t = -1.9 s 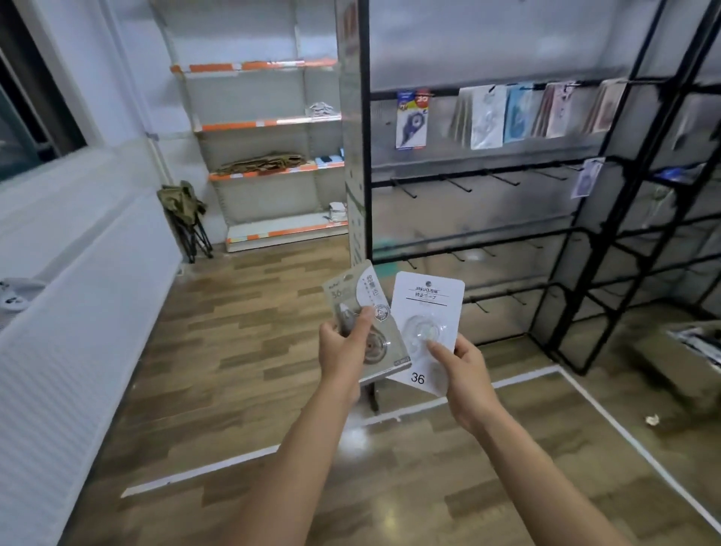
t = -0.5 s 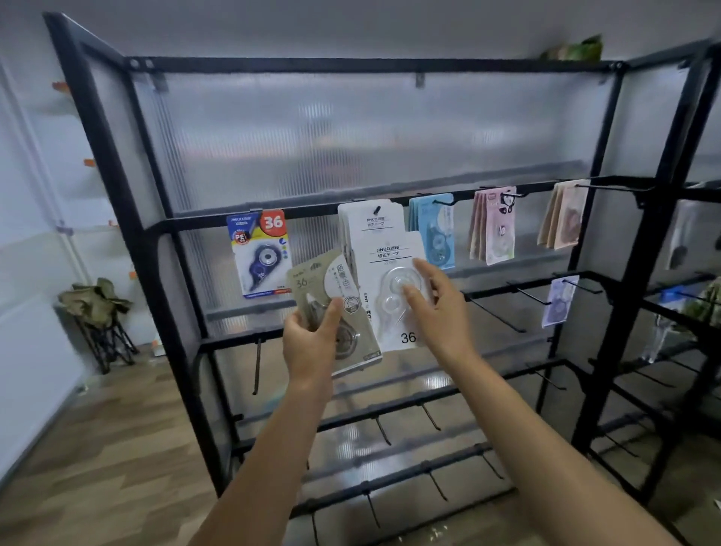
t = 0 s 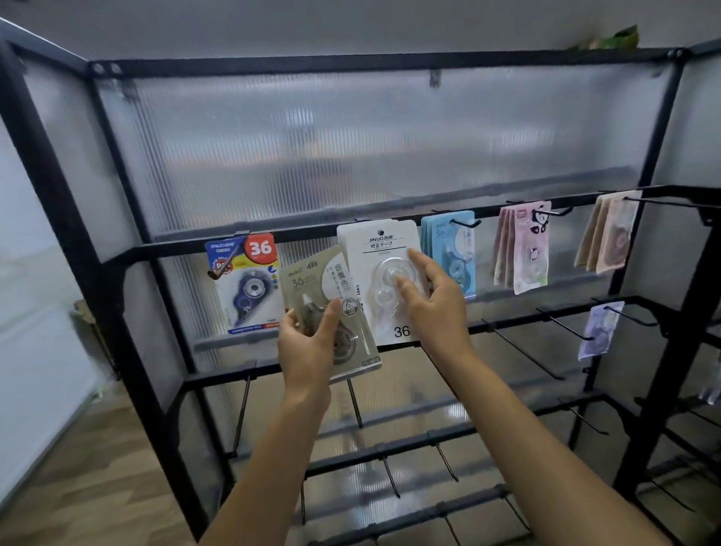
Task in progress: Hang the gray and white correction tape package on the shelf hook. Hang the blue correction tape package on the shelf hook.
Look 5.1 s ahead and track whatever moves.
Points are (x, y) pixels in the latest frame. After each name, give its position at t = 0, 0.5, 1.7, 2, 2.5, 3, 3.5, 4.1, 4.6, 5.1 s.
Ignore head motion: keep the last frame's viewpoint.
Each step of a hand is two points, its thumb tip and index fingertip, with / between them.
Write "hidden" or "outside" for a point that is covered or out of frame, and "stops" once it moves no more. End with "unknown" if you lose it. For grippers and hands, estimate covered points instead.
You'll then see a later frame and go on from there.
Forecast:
gray correction tape package: (331, 315) (342, 317) (574, 310) (629, 340) (637, 358) (623, 361) (565, 334) stops
left hand: (336, 300)/(316, 302) (351, 303)/(324, 304) (563, 318)/(544, 303) (598, 341)/(592, 337) (603, 355)/(583, 335) (587, 356)/(568, 339) (552, 361)/(531, 344) (510, 432)/(487, 413) outside unknown
right hand: (398, 273)/(409, 245) (396, 277)/(407, 251) (576, 299)/(566, 308) (611, 322)/(609, 336) (607, 345)/(611, 350) (599, 350)/(598, 359) (558, 331)/(558, 337) (520, 423)/(508, 416) outside unknown

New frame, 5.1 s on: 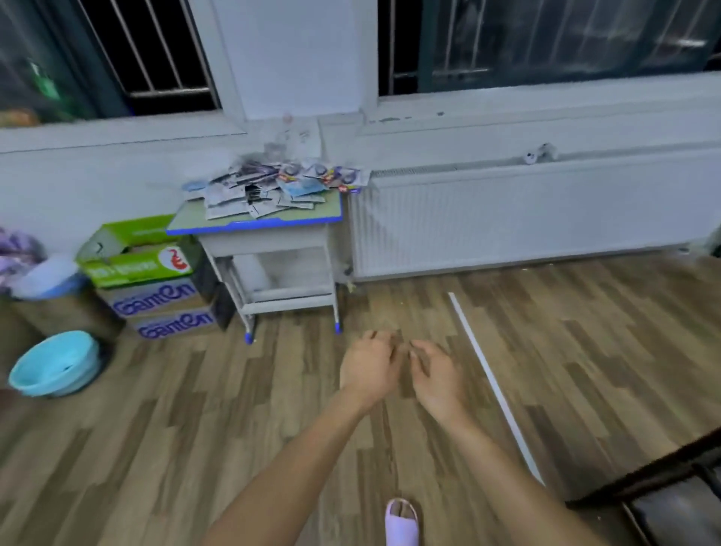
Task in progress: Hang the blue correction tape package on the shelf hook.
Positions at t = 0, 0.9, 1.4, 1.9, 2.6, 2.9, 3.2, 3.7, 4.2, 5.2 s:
blue correction tape package: (292, 173) (292, 173) (292, 173) (292, 170) (294, 151) (312, 153) (338, 164) (406, 198) (551, 274) outside
blue correction tape package: (319, 173) (319, 173) (319, 173) (322, 171) (321, 148) (329, 151) (346, 160) (401, 210) (514, 298) outside
left hand: (399, 344)/(393, 344) (303, 189)/(298, 187) (294, 168)/(285, 165) (295, 169)/(280, 164) (291, 148)/(285, 144) (307, 148)/(309, 143) (342, 156)/(342, 152) (398, 192)/(406, 190) (535, 262)/(540, 264) outside
right hand: (412, 353)/(410, 342) (313, 197)/(314, 195) (319, 176)/(323, 174) (326, 177)/(339, 177) (329, 139)/(327, 140) (340, 137)/(341, 139) (358, 145)/(359, 149) (429, 196)/(426, 200) (574, 300)/(567, 309) outside

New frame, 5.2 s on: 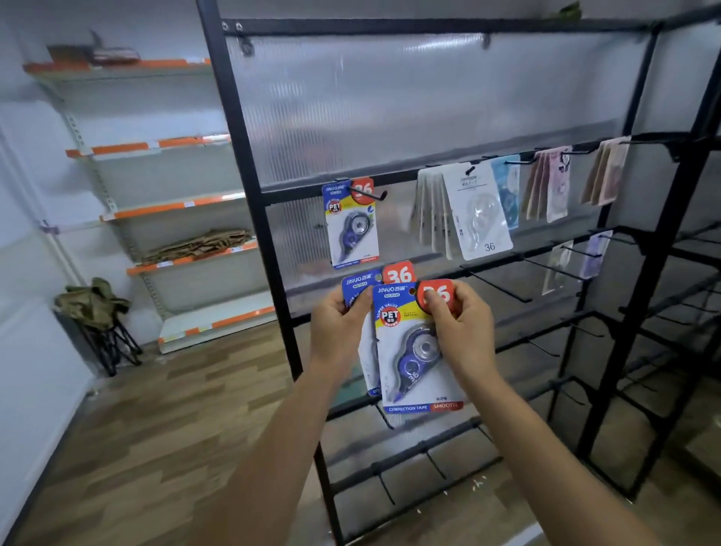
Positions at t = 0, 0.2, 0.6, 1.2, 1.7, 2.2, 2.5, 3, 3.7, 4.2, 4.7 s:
blue correction tape package: (365, 321) (370, 273) (369, 241) (360, 215) (354, 199) hidden hidden hidden hidden hidden hidden
blue correction tape package: (417, 347) (419, 294) (421, 264) (397, 253) (386, 246) (350, 229) (357, 224) stops
left hand: (370, 289)/(371, 289) (371, 237)/(374, 238) (368, 211)/(369, 211) unknown
right hand: (428, 289)/(427, 293) (429, 238)/(430, 243) (432, 207)/(429, 212) (398, 190)/(400, 191) (384, 195)/(394, 194) (360, 189)/(369, 193) (371, 219)/(381, 215) (260, 375)/(250, 373) unknown

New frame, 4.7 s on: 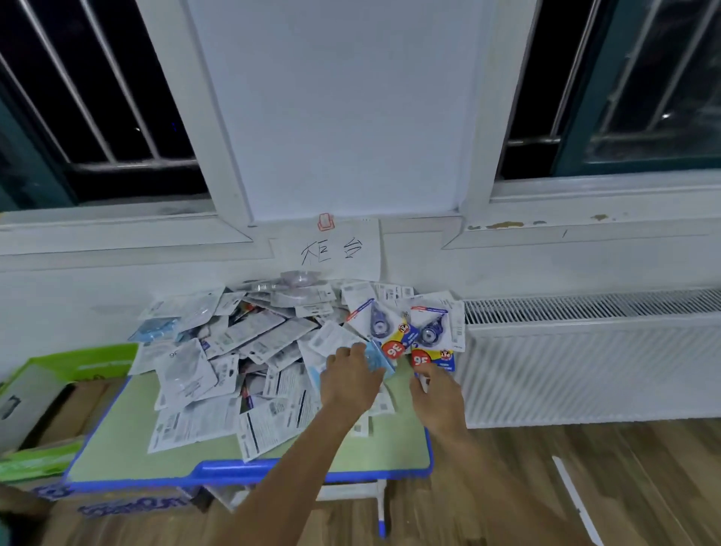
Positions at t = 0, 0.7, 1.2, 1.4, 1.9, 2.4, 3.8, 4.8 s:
blue correction tape package: (381, 328) (382, 324) (377, 321) (374, 313) (410, 278) (502, 381) hidden hidden
blue correction tape package: (430, 337) (428, 334) (428, 330) (430, 319) (452, 297) (563, 381) hidden hidden
left hand: (380, 364)/(361, 345) (402, 328)/(405, 300) (394, 319)/(394, 302) (387, 304)/(385, 294) (405, 267)/(401, 268) (510, 347)/(509, 349) unknown
right hand: (412, 375)/(412, 368) (431, 328)/(455, 325) (424, 322)/(446, 315) (427, 309)/(441, 303) (463, 278)/(470, 287) (591, 377)/(585, 378) unknown

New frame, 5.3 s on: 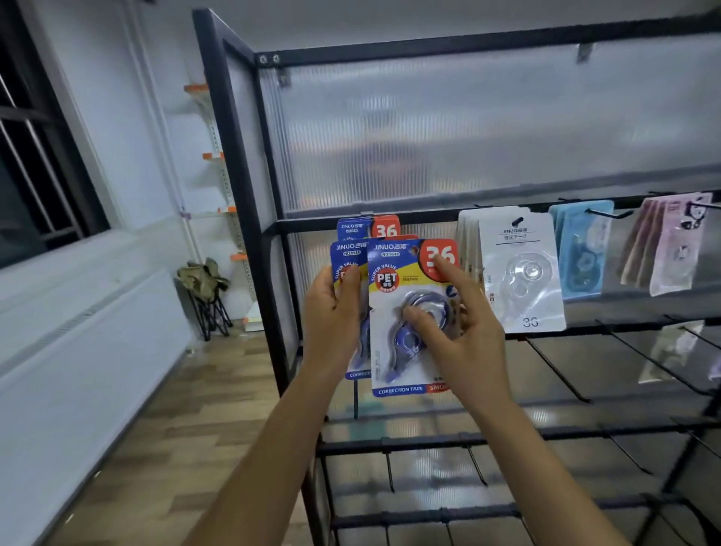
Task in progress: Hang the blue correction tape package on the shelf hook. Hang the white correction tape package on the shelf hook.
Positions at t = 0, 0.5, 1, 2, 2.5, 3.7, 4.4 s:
blue correction tape package: (355, 308) (345, 307) (367, 240) hidden hidden hidden hidden
blue correction tape package: (415, 316) (394, 315) (384, 313) (373, 272) stops
left hand: (357, 266)/(356, 269) (354, 275)/(353, 274) (338, 257)/(337, 270) (340, 321)/(337, 308) (266, 459)/(273, 434) unknown
right hand: (408, 312)/(433, 260) (388, 308)/(407, 259) (373, 305)/(396, 252) (375, 305)/(392, 272) (279, 462)/(270, 440) unknown

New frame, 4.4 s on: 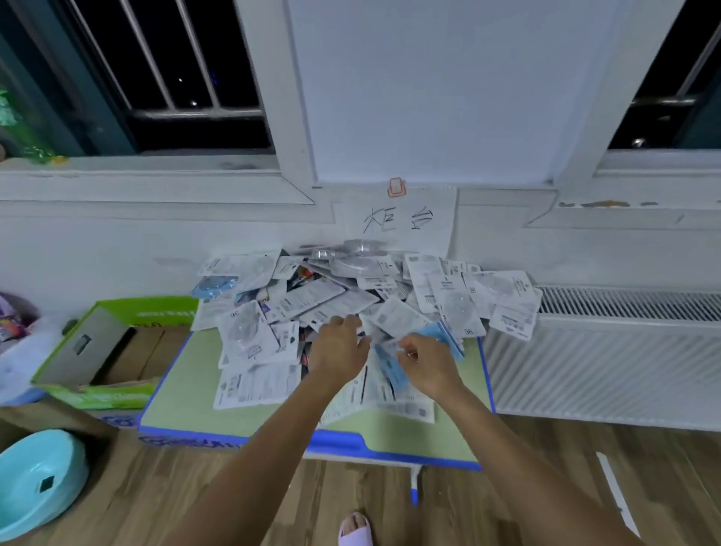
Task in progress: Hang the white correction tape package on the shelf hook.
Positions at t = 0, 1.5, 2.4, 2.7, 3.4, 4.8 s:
white correction tape package: hidden (339, 268) (432, 262) (481, 347) hidden hidden
white correction tape package: hidden (378, 258) (472, 292) (533, 381) hidden hidden
left hand: (366, 333)/(355, 320) (333, 275)/(320, 271) (415, 293)/(417, 270) (498, 332)/(503, 325) unknown
right hand: (400, 352)/(398, 347) (390, 251)/(391, 249) (495, 265)/(502, 282) (576, 351)/(561, 369) unknown

